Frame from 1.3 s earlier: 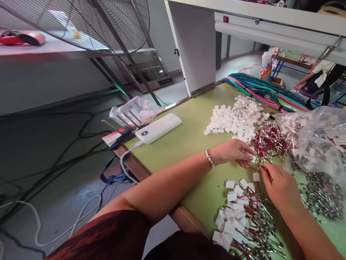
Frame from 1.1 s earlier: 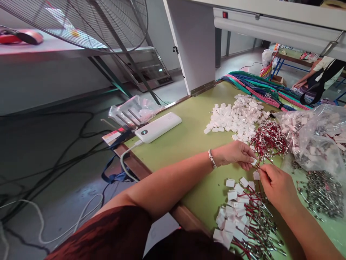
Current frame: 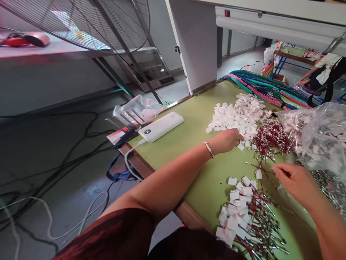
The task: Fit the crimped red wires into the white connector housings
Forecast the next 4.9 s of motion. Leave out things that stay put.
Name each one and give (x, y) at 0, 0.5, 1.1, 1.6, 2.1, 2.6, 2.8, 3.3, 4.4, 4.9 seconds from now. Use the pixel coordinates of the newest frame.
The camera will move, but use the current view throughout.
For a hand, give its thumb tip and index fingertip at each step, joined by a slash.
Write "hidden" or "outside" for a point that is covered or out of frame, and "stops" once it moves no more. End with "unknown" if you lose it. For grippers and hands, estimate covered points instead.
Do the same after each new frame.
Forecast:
white connector housing: (241, 147) (245, 150) (247, 151) (253, 152) (255, 155) (258, 164) (260, 166) (260, 167) (247, 194) hidden
crimped red wire: (252, 165) (252, 165) (254, 169) (266, 162) (267, 164) (268, 169) (269, 170) (268, 171) (258, 198) hidden
left hand: (237, 143)/(243, 142) (243, 152)/(243, 150) (244, 153)/(251, 152) (255, 149)/(257, 150) (257, 152)/(258, 153) (265, 165)/(260, 164) (265, 168)/(262, 165) (263, 168)/(262, 166) (245, 147)/(239, 150) (239, 138)/(235, 137)
right hand: (274, 170)/(271, 175) (261, 166)/(259, 167) (254, 168)/(256, 170) (265, 162)/(263, 162) (267, 163)/(265, 165) (264, 168)/(263, 171) (264, 170)/(264, 174) (263, 169)/(264, 176) (255, 199)/(262, 210) (261, 167)/(260, 173)

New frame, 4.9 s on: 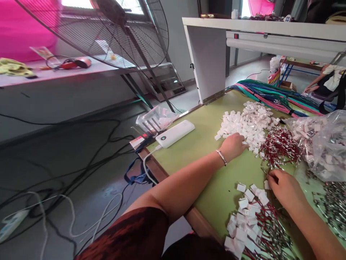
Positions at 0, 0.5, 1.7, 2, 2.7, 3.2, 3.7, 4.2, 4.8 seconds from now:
white connector housing: hidden (249, 137) (268, 173) (269, 174) (272, 172) (317, 157) (292, 164) (266, 179) hidden
crimped red wire: (268, 175) (278, 174) (278, 184) (277, 181) (280, 179) (332, 170) (307, 174) (276, 188) hidden
left hand: (248, 145)/(244, 144) (249, 141)/(252, 140) (270, 177)/(273, 175) (275, 175)/(273, 173) (277, 173)/(272, 171) (264, 164)/(271, 168) (248, 157)/(255, 164) (249, 157)/(257, 164) (279, 197)/(258, 198)
right hand: (270, 176)/(270, 182) (275, 174)/(273, 179) (271, 184)/(278, 195) (270, 179)/(273, 190) (272, 176)/(271, 185) (320, 165)/(316, 169) (298, 171)/(297, 179) (274, 185)/(270, 188) (266, 257)/(260, 200)

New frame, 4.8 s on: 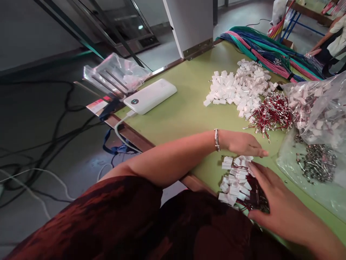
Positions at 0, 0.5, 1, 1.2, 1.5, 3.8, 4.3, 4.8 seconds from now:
bunch of red wires with white housings: (242, 184) (237, 177) (268, 170) (292, 175) outside hidden hidden hidden
pile of white connector housings: (240, 88) (240, 88) (240, 88) (240, 88) (240, 88) (237, 86) (239, 91) (231, 95)
left hand: (269, 159)/(249, 160) (263, 158)/(252, 160) (258, 126)/(254, 131) (260, 126)/(257, 131) (300, 151)/(323, 138) (247, 109)/(249, 104) (273, 75)/(272, 73) unknown
right hand: (252, 201)/(251, 162) (243, 194)/(242, 163) (267, 182)/(265, 170) (292, 192)/(289, 184) outside (300, 141)/(295, 136) (277, 144)/(272, 137) (272, 145)/(267, 139)

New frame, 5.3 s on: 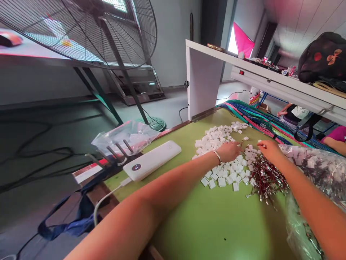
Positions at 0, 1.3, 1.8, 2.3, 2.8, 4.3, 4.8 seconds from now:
pile of white connector housings: (225, 159) (222, 161) (222, 161) (221, 162) (223, 160) (226, 171) (223, 173)
left hand: (239, 152)/(243, 152) (230, 139)/(231, 139) unknown
right hand: (261, 147)/(257, 147) (247, 147)/(248, 152) (236, 140)/(238, 141) (231, 142)/(232, 140) (262, 205)/(264, 209) (232, 124)/(234, 121) (225, 145)/(222, 144)

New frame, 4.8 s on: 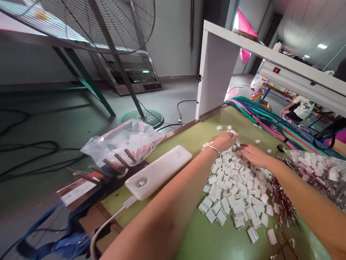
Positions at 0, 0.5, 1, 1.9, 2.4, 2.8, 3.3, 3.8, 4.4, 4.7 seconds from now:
small metal terminal piece: hidden hidden hidden outside (341, 240) outside outside outside outside outside
right hand: (241, 151)/(236, 149) (256, 148)/(253, 150) (313, 249)/(310, 256) outside (339, 246)/(332, 240) outside outside outside (325, 246)/(322, 245) (335, 249)/(329, 247)

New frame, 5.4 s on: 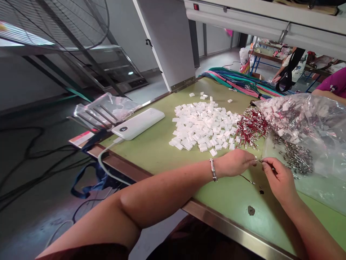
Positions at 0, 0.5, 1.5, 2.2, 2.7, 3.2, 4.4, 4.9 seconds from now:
crimped red wire: (254, 160) (255, 176) (237, 189) stops
crimped red wire: hidden hidden (240, 139) (254, 161) (256, 173) (255, 172) (241, 175) (241, 175)
small metal terminal piece: (263, 161) (262, 175) (247, 204) stops
small metal terminal piece: hidden hidden hidden (263, 162) (262, 174) (261, 174) (256, 182) (256, 182)
left hand: (254, 162)/(251, 170) (246, 178)/(250, 180) (238, 142)/(237, 146) (255, 161)/(252, 167) (254, 172)/(252, 176) unknown
right hand: (263, 164)/(259, 165) (261, 177)/(262, 185) (281, 163)/(280, 165) (264, 164)/(260, 165) (262, 174)/(263, 183) (259, 175)/(260, 183) (284, 163)/(284, 164) (276, 161)/(271, 160)

